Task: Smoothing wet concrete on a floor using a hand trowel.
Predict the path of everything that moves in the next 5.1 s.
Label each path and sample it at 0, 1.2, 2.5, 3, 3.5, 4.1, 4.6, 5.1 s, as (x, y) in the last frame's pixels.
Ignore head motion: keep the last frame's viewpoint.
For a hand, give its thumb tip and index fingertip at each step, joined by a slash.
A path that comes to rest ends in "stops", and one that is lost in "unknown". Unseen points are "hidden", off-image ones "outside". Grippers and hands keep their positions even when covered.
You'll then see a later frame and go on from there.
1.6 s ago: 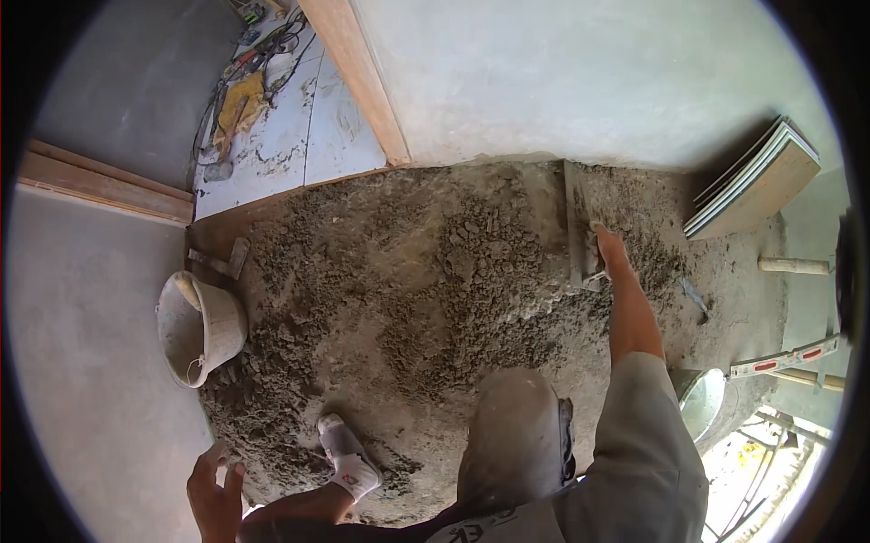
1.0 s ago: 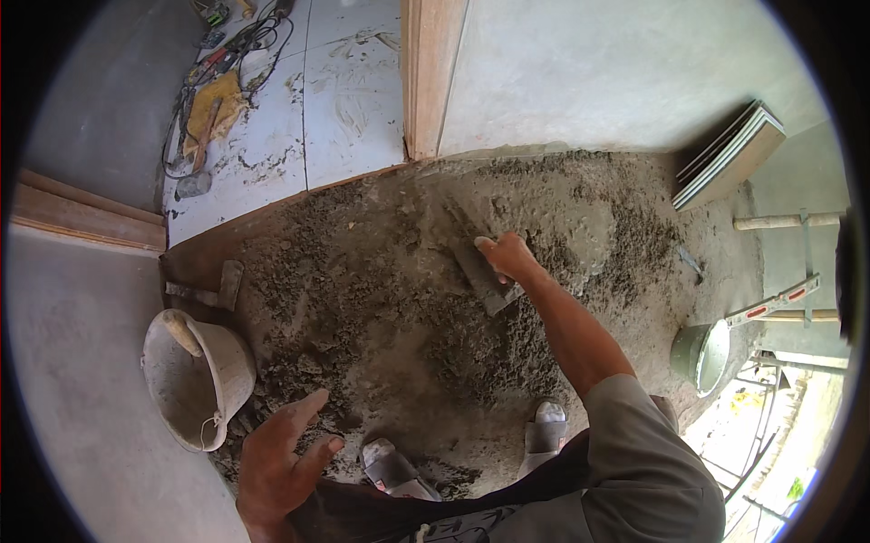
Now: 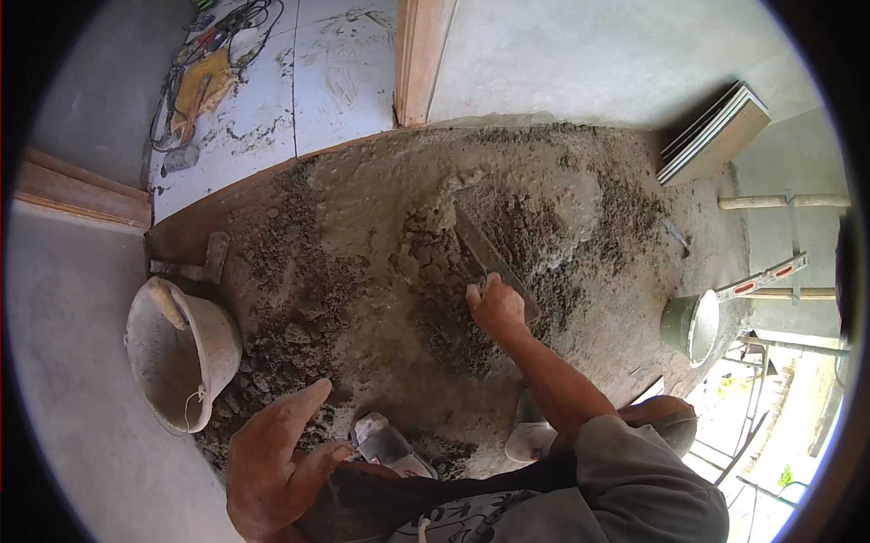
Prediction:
rectangular steel hand trowel: (492, 265) (501, 309) (448, 314) (514, 209) (477, 220) (479, 199) (437, 223) (374, 142)
left hand: (350, 454)/(318, 389) (371, 440)/(345, 368) (369, 451)/(339, 381) (361, 443)/(334, 378) (328, 457)/(300, 393) (321, 469)/(289, 400) (316, 473)/(286, 405) (319, 467)/(294, 402)
right hand: (476, 284)/(497, 285) (500, 343)/(517, 334) (460, 332)/(479, 322) (517, 201)/(527, 223) (466, 248)/(486, 241) (455, 239)/(477, 224) (421, 257)/(438, 239) (391, 165)/(392, 152)

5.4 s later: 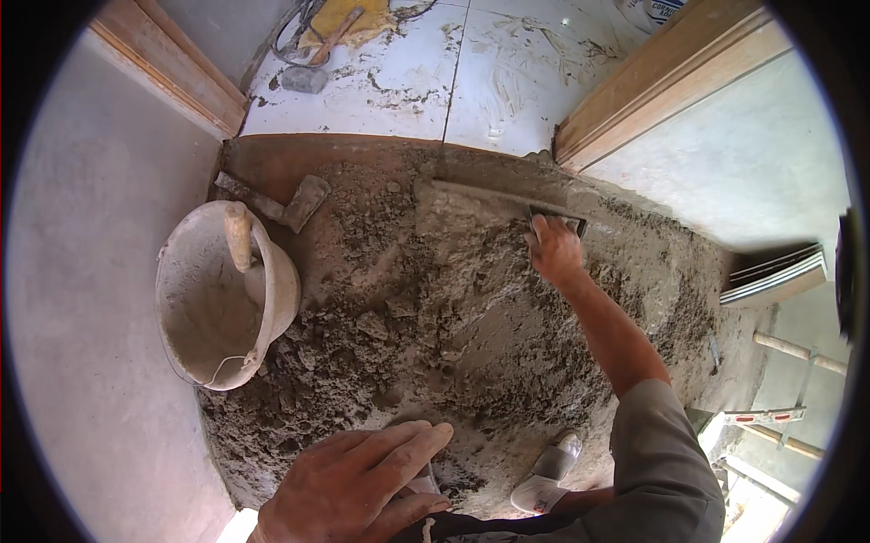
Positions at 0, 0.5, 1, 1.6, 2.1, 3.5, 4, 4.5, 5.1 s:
rectangular steel hand trowel: (511, 205) (548, 212) (553, 252) (584, 260) (462, 352) (474, 469) (521, 414) (526, 424) (603, 405)
left hand: (433, 503)/(438, 433) (437, 492)/(453, 425) (459, 489)/(470, 426) (485, 509)/(484, 439) (436, 517)/(434, 446) (601, 307)/(579, 272) (564, 359)/(549, 312) (552, 372)/(532, 317) (538, 375)/(525, 325)
right hand: (531, 236)/(537, 224) (560, 250)/(575, 244) (567, 260)/(575, 272) (584, 264)/(580, 282) (490, 365)/(505, 352) (466, 485)/(479, 482) (501, 442)/(518, 442) (502, 425)/(508, 435) (581, 407)/(574, 416)

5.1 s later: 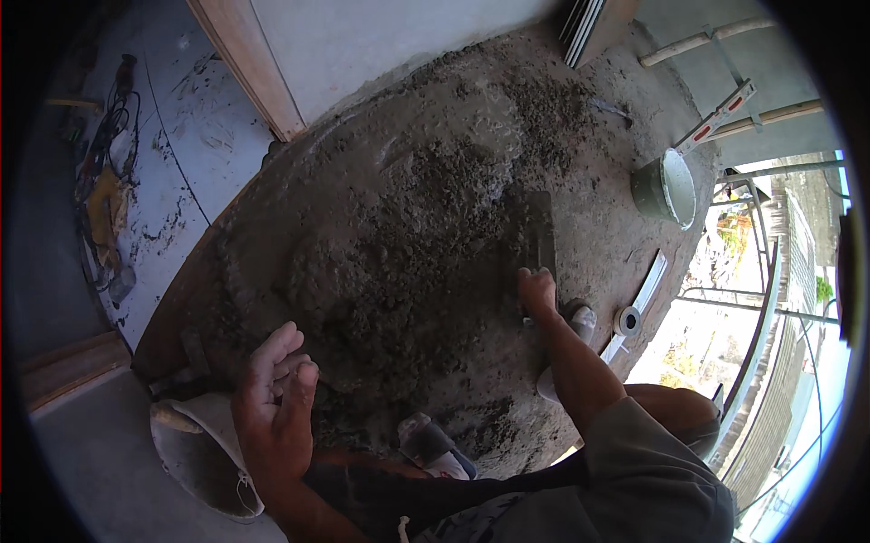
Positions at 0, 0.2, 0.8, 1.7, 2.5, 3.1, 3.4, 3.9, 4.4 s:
rectangular steel hand trowel: (537, 251) (485, 298) (539, 103) (465, 236) (435, 139) (509, 293) (559, 262) (493, 316) (470, 336)
left hand: (304, 363)/(285, 329) (314, 335)/(293, 307) (310, 416)/(269, 412) (394, 267)/(360, 239) (358, 392)/(309, 357) (366, 394)/(329, 353) (374, 386)/(340, 340) (318, 422)/(272, 382) (181, 458)/(174, 412)
right hand: (519, 273)/(525, 282) (467, 319)/(487, 312) (534, 119)/(547, 122) (476, 264)/(487, 259) (434, 160)/(450, 156) (505, 313)/(518, 298) (548, 281)/(561, 284) (466, 352)/(485, 339) (464, 362)/(478, 343)

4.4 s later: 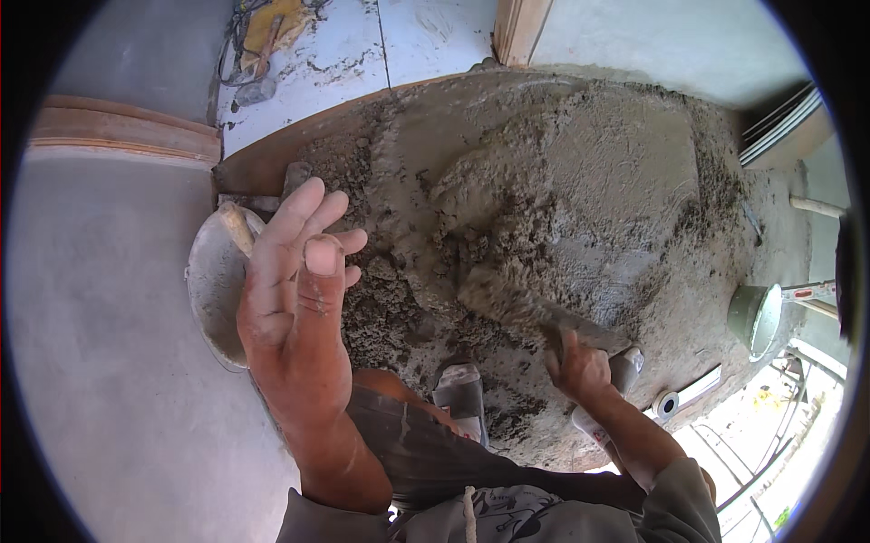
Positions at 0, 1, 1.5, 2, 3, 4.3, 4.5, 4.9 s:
rectangular steel hand trowel: (571, 326) (564, 288) (634, 217) (648, 233) (683, 237) (482, 233) (523, 175) (589, 142)
left hand: (314, 231)/(310, 192) (372, 263)/(361, 205) (361, 260)/(345, 208) (438, 249)/(402, 207) (453, 271)/(417, 227) (442, 293)/(405, 227) (430, 268)/(392, 217) (470, 266)/(422, 224)
right hand: (552, 345)/(572, 337) (550, 312)/(571, 307) (625, 254)/(640, 261) (629, 254)/(645, 259) (658, 255)/(665, 266) (501, 259)/(518, 250) (527, 202)/(545, 199) (595, 158)/(613, 164)

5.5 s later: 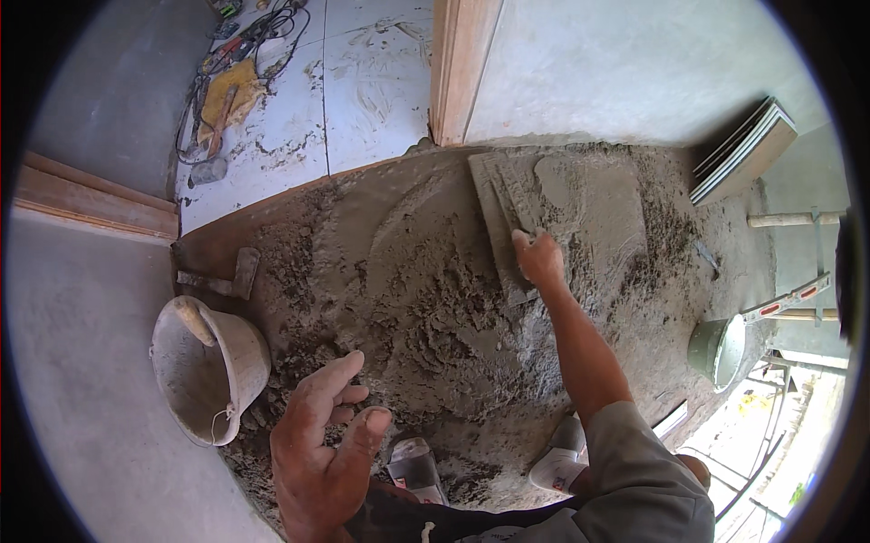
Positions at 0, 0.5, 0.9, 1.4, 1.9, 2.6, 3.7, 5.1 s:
rectangular steel hand trowel: (508, 225) (552, 227) (398, 226) (402, 211) (477, 231) (457, 233) (536, 218) (561, 288)
left hand: (390, 411)/(349, 363) (375, 416)/(338, 363) (377, 424)/(343, 367) (367, 434)/(334, 375) (377, 431)/(347, 369) (371, 447)/(340, 384) (418, 425)/(384, 366) (414, 433)/(375, 373)
right hand: (519, 234)/(537, 239) (543, 227)/(559, 239) (420, 225)/(437, 236) (405, 208)/(424, 219) (483, 232)/(497, 242) (462, 235)/(479, 246) (538, 226)/(556, 234) (552, 314)/(569, 322)

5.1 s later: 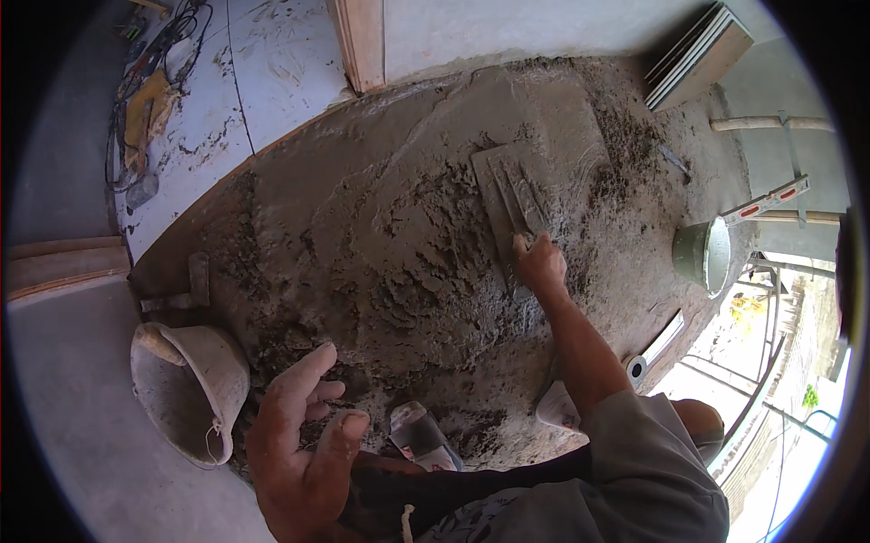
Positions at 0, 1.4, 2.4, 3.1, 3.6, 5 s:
rectangular steel hand trowel: (518, 213) (446, 371) (298, 261) (445, 161) (388, 182) (476, 266)
left hand: (364, 416)/(315, 355) (224, 477)/(195, 424) (265, 446)/(225, 393) (306, 408)/(267, 355) (345, 395)/(304, 345) (295, 479)/(254, 410)
right hand: (515, 243)/(535, 247) (479, 380)/(494, 358) (317, 299)/(340, 282) (446, 165)/(472, 168) (403, 192)/(427, 187) (489, 304)/(510, 292)

